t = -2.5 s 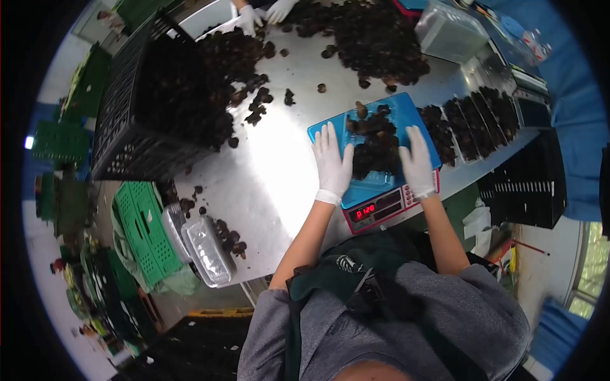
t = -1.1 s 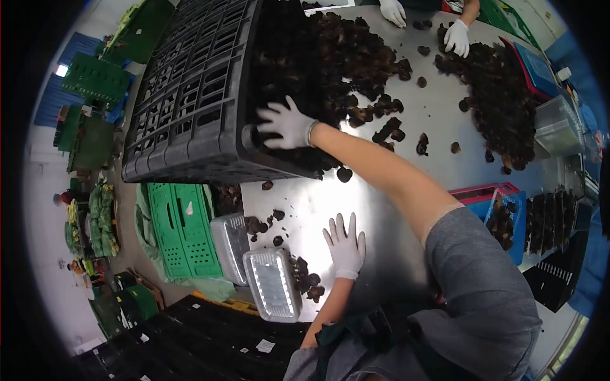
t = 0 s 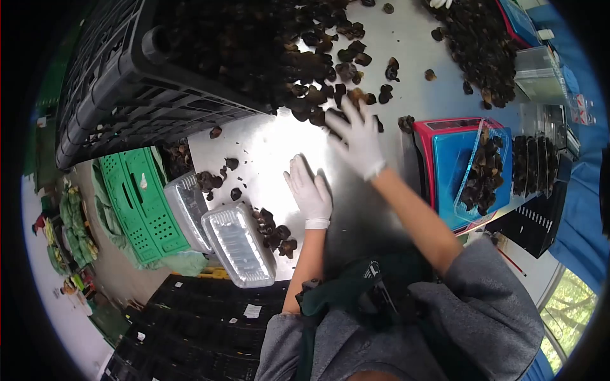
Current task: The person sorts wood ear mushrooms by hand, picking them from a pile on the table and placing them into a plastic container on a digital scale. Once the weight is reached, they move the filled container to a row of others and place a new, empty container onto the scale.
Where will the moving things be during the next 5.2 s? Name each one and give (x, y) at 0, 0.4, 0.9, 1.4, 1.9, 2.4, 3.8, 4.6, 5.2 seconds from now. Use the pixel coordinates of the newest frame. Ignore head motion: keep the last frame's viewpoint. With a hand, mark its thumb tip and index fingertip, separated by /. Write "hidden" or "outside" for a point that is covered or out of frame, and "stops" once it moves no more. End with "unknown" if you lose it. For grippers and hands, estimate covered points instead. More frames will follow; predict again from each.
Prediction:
left hand: (319, 174)/(297, 156) (321, 177)/(309, 157) (344, 215)/(344, 196) (308, 237)/(308, 226) (288, 251)/(283, 237) (356, 213)/(353, 193) (317, 132)/(315, 120) (312, 179)/(302, 160) (342, 210)/(346, 211)
right hand: (333, 139)/(330, 118) (368, 131)/(374, 116) (366, 198)/(362, 179) (355, 180)/(346, 173) (315, 271)/(310, 266) (373, 189)/(375, 167) (368, 125)/(371, 115) (334, 130)/(330, 121) (371, 213)/(366, 203)

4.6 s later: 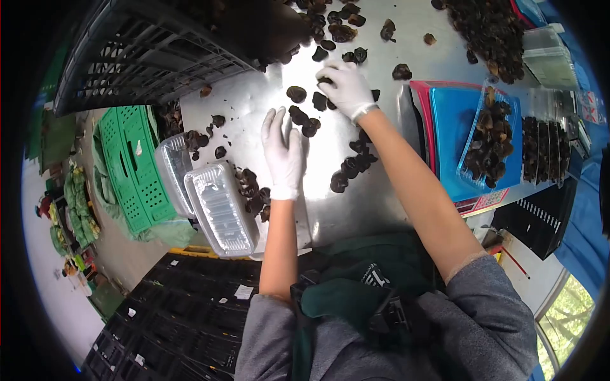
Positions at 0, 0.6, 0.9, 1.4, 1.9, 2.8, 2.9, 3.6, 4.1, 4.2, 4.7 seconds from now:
clear plastic container: (221, 210) (221, 210) (221, 210) (221, 210) (221, 210) (221, 210) (221, 210) (221, 209) (221, 209) (223, 212) (298, 173)
handful of wood ear mushrooms: (354, 164) (347, 164) (341, 168) (351, 172) (359, 166) hidden hidden hidden hidden hidden hidden
small clump of wood ear mushrooms: hidden hidden hidden hidden hidden (496, 183) (451, 205) (381, 183) (394, 194) (391, 200) (299, 161)
left hand: (294, 130)/(285, 109) (329, 170)/(332, 170) (345, 205)/(355, 202) (349, 196)/(318, 155) (353, 178)/(347, 148) (473, 130)/(473, 90) (433, 120)/(432, 85) (249, 222)/(241, 218) (239, 224)/(240, 222) (229, 238)/(230, 238) (330, 200)/(324, 196)
right hand: (323, 84)/(319, 76) (361, 174)/(356, 162) (334, 137)/(332, 127) (352, 130)/(353, 110) (366, 178)/(361, 152) (488, 194)/(494, 171) (442, 212)/(445, 188) (377, 182)/(376, 180) (393, 175)/(390, 171) (392, 180)/(387, 176) (294, 169)/(292, 150)

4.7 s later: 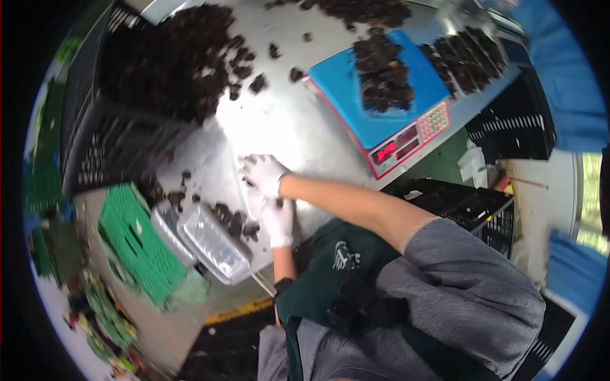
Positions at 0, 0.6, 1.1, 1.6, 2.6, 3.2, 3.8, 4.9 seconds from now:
clear plastic container: (382, 73) (382, 73) (433, 59) (459, 58) (395, 80) stops
small clump of wood ear mushrooms: (250, 177) (258, 171) (258, 171) (258, 171) (258, 171) (258, 171) (259, 171) (264, 181)
single wood ear mushroom: hidden hidden hidden hidden hidden hidden (325, 126) (380, 120)
left hand: (285, 196)/(281, 196) (334, 96)/(333, 83) (420, 72)/(417, 66) (453, 71)/(450, 65) (350, 121)/(339, 111) (310, 259)/(299, 260) (266, 180)/(255, 172) (369, 130)/(357, 112)
right hand: (249, 185)/(243, 173) (422, 80)/(420, 70) (453, 68)/(450, 61) (479, 69)/(476, 59) (386, 31)/(384, 29) (271, 162)/(258, 159) (326, 130)/(311, 127) (389, 127)/(375, 110)

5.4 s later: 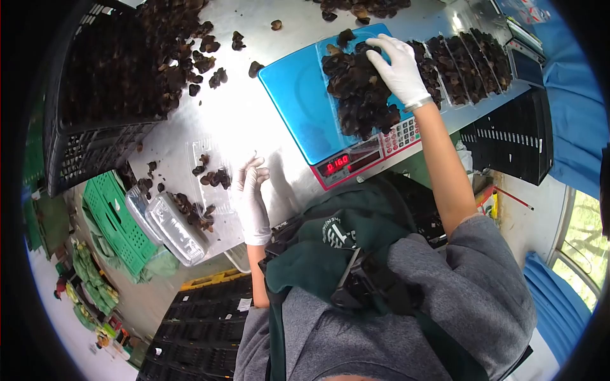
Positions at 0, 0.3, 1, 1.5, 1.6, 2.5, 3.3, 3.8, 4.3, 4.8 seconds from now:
clear plastic container: (358, 88) (358, 88) (358, 88) (358, 88) (358, 88) (358, 88) (437, 69) (435, 73) (439, 70) (439, 70)
clear plastic container: (213, 176) (213, 176) (213, 176) (213, 176) (213, 176) (213, 176) (213, 176) (213, 176) (215, 180) (231, 172)
small clump of wood ear mushrooms: (214, 177) (214, 177) (214, 177) (214, 177) (214, 177) (214, 177) (214, 177) (214, 177) (214, 177) (233, 167)
left hand: (251, 167)/(252, 153) (254, 159)/(257, 147) (299, 126)/(298, 114) (210, 188)/(203, 178) (202, 185)/(197, 182) (284, 90)/(281, 82) (428, 76)/(419, 69) (438, 82)/(421, 68) (203, 202)/(194, 197) (210, 201)/(210, 196)
right hand: (370, 56)/(372, 41) (407, 67)/(401, 58) (413, 88)/(409, 75) (413, 95)/(405, 83) (408, 97)/(400, 84) (421, 95)/(413, 84) (464, 78)/(461, 68) (462, 79)/(459, 74) (376, 107)/(364, 103) (247, 171)/(244, 156)

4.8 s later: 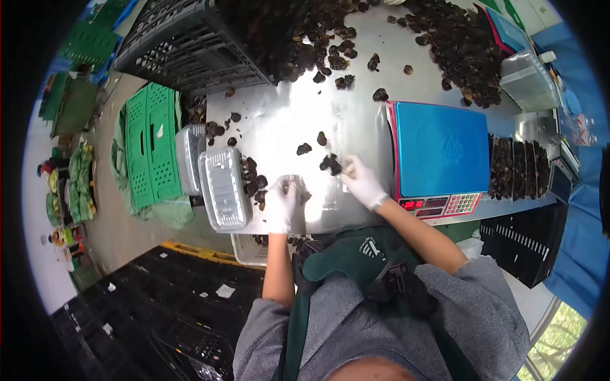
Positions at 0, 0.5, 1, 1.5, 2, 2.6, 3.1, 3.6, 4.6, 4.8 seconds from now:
clear plastic container: (317, 167) (444, 158) (452, 155) stops
small clump of wood ear mushrooms: (331, 164) (454, 162) stops
handful of wood ear mushrooms: hidden hidden hidden (299, 65) (329, 114) (330, 136) (320, 140) (324, 160) (333, 193) (333, 193)
left hand: (294, 181)/(293, 178) (360, 160)/(360, 136) (274, 111)/(250, 101) (271, 109)/(254, 100) (321, 115)/(315, 95) (292, 148)/(285, 131) (321, 184)/(323, 175) (258, 240)/(253, 228) (316, 189)/(319, 169) (286, 183)/(279, 165)
right hand: (342, 174)/(344, 161) (470, 169)/(479, 154) (331, 70)/(344, 58) (290, 58)/(289, 52) (326, 148)/(324, 132) (352, 117)/(356, 102) (334, 150)/(334, 133) (319, 177)/(321, 168) (353, 150)/(361, 132) (347, 153)/(350, 135)

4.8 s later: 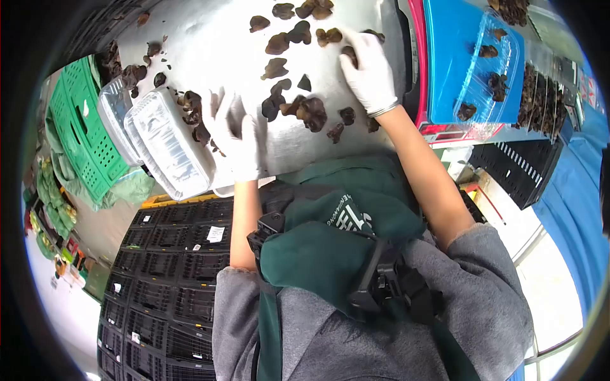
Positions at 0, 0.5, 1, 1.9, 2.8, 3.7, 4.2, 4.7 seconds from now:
handful of wood ear mushrooms: (303, 109) (286, 108) (325, 113) (315, 100) (307, 105) (321, 100) (330, 98) (512, 103)
left hand: (250, 117)/(233, 93) (179, 115)/(154, 101) (314, 100)/(291, 69) (283, 66)/(279, 51) (315, 137)/(262, 86) (310, 122)/(290, 60) (322, 115)/(326, 80) (496, 112)/(527, 80)
right hand: (340, 54)/(344, 28) (297, 104)/(281, 98) (340, 118)/(342, 79) (335, 46)/(338, 27) (334, 91)/(320, 80) (355, 144)/(368, 70) (334, 109)/(332, 76) (485, 106)/(512, 77)

